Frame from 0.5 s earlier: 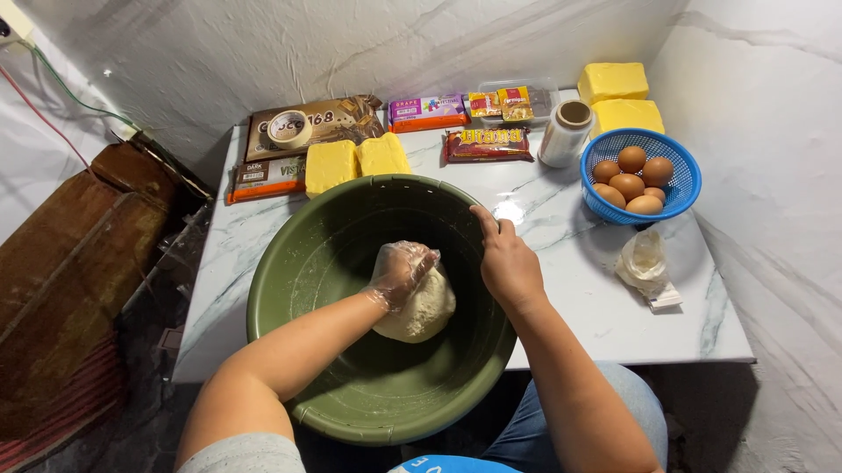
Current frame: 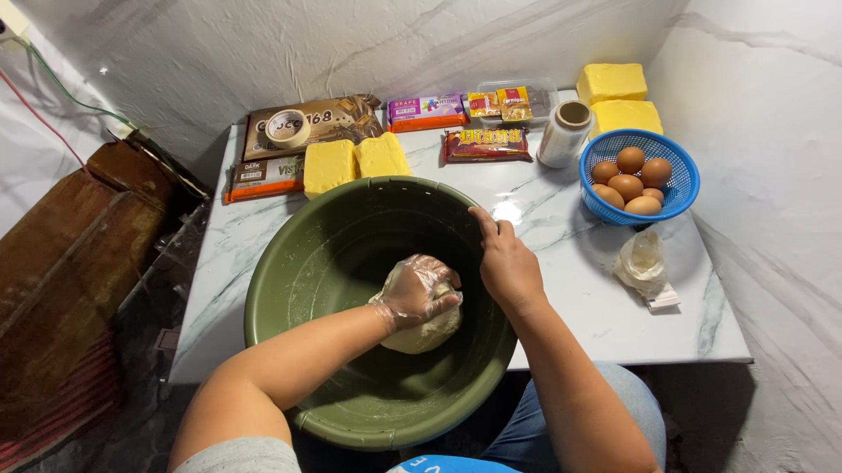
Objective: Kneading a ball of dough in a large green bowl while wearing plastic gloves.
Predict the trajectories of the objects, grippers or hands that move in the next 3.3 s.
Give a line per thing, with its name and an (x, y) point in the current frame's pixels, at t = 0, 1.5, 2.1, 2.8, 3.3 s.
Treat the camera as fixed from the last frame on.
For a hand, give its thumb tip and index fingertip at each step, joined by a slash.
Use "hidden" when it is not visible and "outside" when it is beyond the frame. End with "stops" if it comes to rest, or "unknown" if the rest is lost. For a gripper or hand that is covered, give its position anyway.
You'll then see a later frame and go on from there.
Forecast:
ball of pale dough: (420, 310) (412, 327) (401, 344) (433, 307) (418, 326)
left hand: (469, 298)/(446, 286) (468, 331)/(442, 318) (432, 324)/(392, 333) (447, 308)/(420, 315) (447, 314)/(403, 335)

